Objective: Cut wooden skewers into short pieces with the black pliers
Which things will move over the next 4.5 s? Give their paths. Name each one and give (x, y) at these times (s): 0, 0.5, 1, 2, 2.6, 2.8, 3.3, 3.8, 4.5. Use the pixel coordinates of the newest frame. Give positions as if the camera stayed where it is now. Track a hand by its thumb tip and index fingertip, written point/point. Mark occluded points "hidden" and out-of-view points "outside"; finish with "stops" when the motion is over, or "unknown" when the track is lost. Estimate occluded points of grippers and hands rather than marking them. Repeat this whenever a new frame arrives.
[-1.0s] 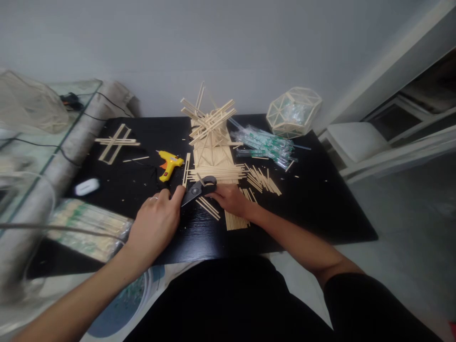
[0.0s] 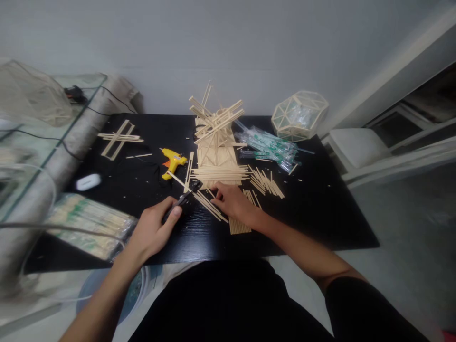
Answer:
black pliers: (184, 200) (197, 203) (203, 203) (204, 206) (201, 208) (191, 199) (187, 195) stops
short wooden skewer: (191, 190) (199, 193) (210, 194) (230, 198) (259, 201) (267, 212) (263, 209) (262, 208) (259, 209)
left hand: (182, 206)/(177, 217) (197, 211)/(193, 221) (203, 211)/(196, 222) (205, 218)/(198, 214) (200, 219)/(195, 224) (197, 215)/(193, 220) (195, 210)/(190, 214) stops
right hand: (212, 201)/(210, 193) (209, 201)/(208, 209) (216, 202)/(218, 217) (228, 199)/(222, 197) (255, 188)/(258, 185) (259, 198)/(260, 194) (255, 195)/(258, 193) (259, 198)/(259, 195) (261, 195)/(258, 195)

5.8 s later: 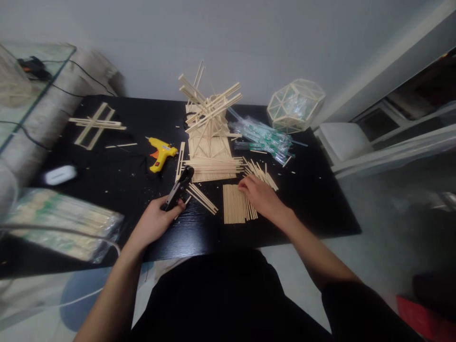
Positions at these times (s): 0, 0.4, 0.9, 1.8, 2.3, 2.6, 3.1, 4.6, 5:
black pliers: (179, 187) (179, 188) (178, 188) (179, 189) (179, 189) (178, 189) (178, 190) (172, 194) (194, 186)
left hand: (188, 205)/(182, 210) (187, 205)/(182, 209) (187, 204)/(182, 209) (186, 204)/(181, 209) (186, 205)/(182, 209) (186, 205)/(181, 210) (185, 207)/(181, 211) (186, 204)/(179, 211) (209, 196)/(203, 203)
right hand: (240, 188)/(239, 189) (242, 188)/(240, 190) (232, 190)/(231, 194) (229, 188)/(229, 192) (230, 190)/(230, 195) (232, 183)/(233, 186) (233, 178)/(232, 178) (298, 111)/(291, 110) (226, 192)/(222, 182)

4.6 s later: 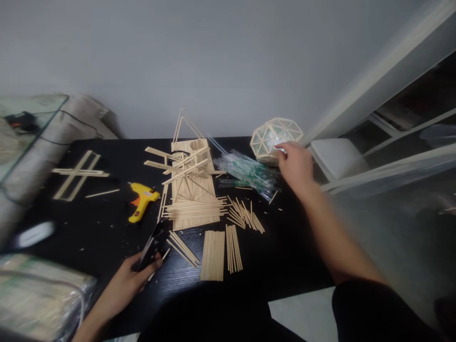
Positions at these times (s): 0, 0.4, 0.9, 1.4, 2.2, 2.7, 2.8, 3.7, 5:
black pliers: (152, 247) (173, 242) (183, 231) (133, 240) (135, 243) (140, 242) (141, 240) (190, 232) (190, 232)
long wooden skewer: hidden hidden hidden (222, 205) (227, 193) (205, 250) (200, 256) (207, 231) (202, 231)
left hand: (165, 261)/(162, 263) (187, 255)/(183, 258) (194, 243)/(192, 245) (156, 247)/(155, 249) (155, 247)/(156, 250) (156, 246)/(160, 251) (158, 246)/(160, 251) (185, 245)/(183, 241) (184, 246)/(180, 249)
right hand: (278, 152)/(272, 150) (206, 248)/(204, 233) (228, 221)/(221, 213) (234, 208)/(231, 206) (241, 195)/(241, 197) (228, 203)/(230, 195) (220, 210)/(222, 199) (193, 234)/(203, 231) (193, 231)/(199, 231)

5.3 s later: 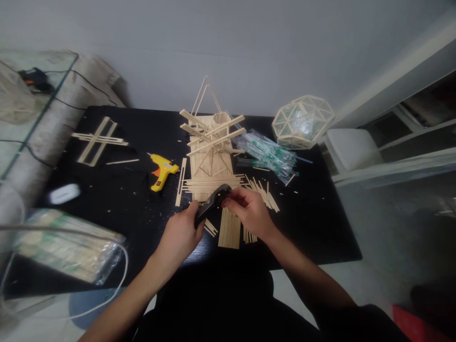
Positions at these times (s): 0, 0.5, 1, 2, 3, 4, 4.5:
long wooden skewer: (227, 201) (228, 204) (229, 205) (229, 205) (237, 204) (252, 209) (256, 191)
left hand: (201, 216)/(200, 218) (204, 216)/(201, 217) (203, 217)/(201, 219) (201, 218)/(202, 219) (197, 216)/(194, 215) (196, 217)/(193, 214) (195, 214)/(191, 213)
right hand: (220, 199)/(223, 202) (224, 200)/(225, 211) (223, 198)/(230, 215) (225, 200)/(229, 215) (232, 199)/(229, 208) (223, 210)/(215, 199) (250, 180)/(248, 181)

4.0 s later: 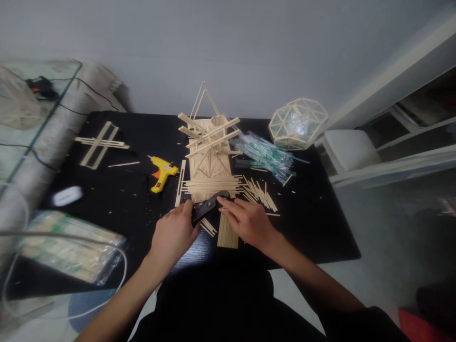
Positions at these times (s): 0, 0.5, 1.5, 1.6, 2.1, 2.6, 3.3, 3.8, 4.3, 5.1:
black pliers: (207, 206) (203, 204) (209, 202) (210, 203) (211, 205) (210, 207) (210, 207) (185, 208) (103, 210) (106, 203)
long wooden skewer: (249, 208) (253, 191) (245, 224) (246, 228) (247, 230) (247, 231) (245, 228) (212, 240) (178, 217) (164, 223)
left hand: (195, 217)/(192, 215) (194, 215)/(190, 213) (203, 212)/(198, 205) (202, 213)/(197, 204) (201, 215)/(197, 211) (196, 218)/(194, 216) (196, 221)/(194, 218) (192, 216)/(191, 218) (148, 213)/(144, 216) (146, 201)/(140, 207)
right hand: (221, 210)/(214, 199) (247, 180)/(245, 181) (228, 198)/(223, 201) (227, 199)/(222, 205) (225, 203)/(224, 216) (224, 204)/(223, 215) (223, 204)/(223, 216) (226, 197)/(228, 198) (207, 214)/(215, 216) (207, 217)/(203, 216)

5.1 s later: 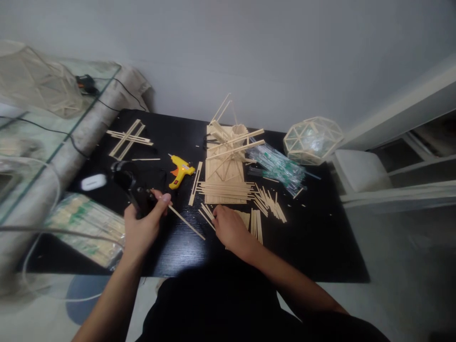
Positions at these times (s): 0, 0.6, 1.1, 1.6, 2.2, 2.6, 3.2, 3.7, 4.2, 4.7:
black pliers: (135, 192) (183, 170) (206, 184) (210, 194) (209, 195) (208, 193) (209, 196) (187, 193) (204, 208) (211, 208)
long wooden skewer: (182, 218) (207, 197) (221, 197) (223, 202) stops
short wooden skewer piece: (211, 214) (215, 204) (222, 203) (225, 206) (225, 207) (225, 206) (225, 208) (224, 207) hidden hidden
left hand: (169, 194)/(162, 199) (203, 182)/(197, 184) (225, 196)/(220, 194) (227, 207)/(223, 204) (227, 209)/(223, 206) (227, 210)/(223, 207) (227, 209)/(223, 206) (201, 205)/(198, 199) (190, 217)/(193, 200) (198, 218)/(199, 200)
right hand: (217, 219)/(213, 218) (214, 210)/(214, 207) (220, 208)/(218, 209) (221, 210)/(218, 209) (222, 212)/(217, 208) (224, 212)/(219, 208) (224, 212)/(219, 211) (221, 212)/(216, 210) stops

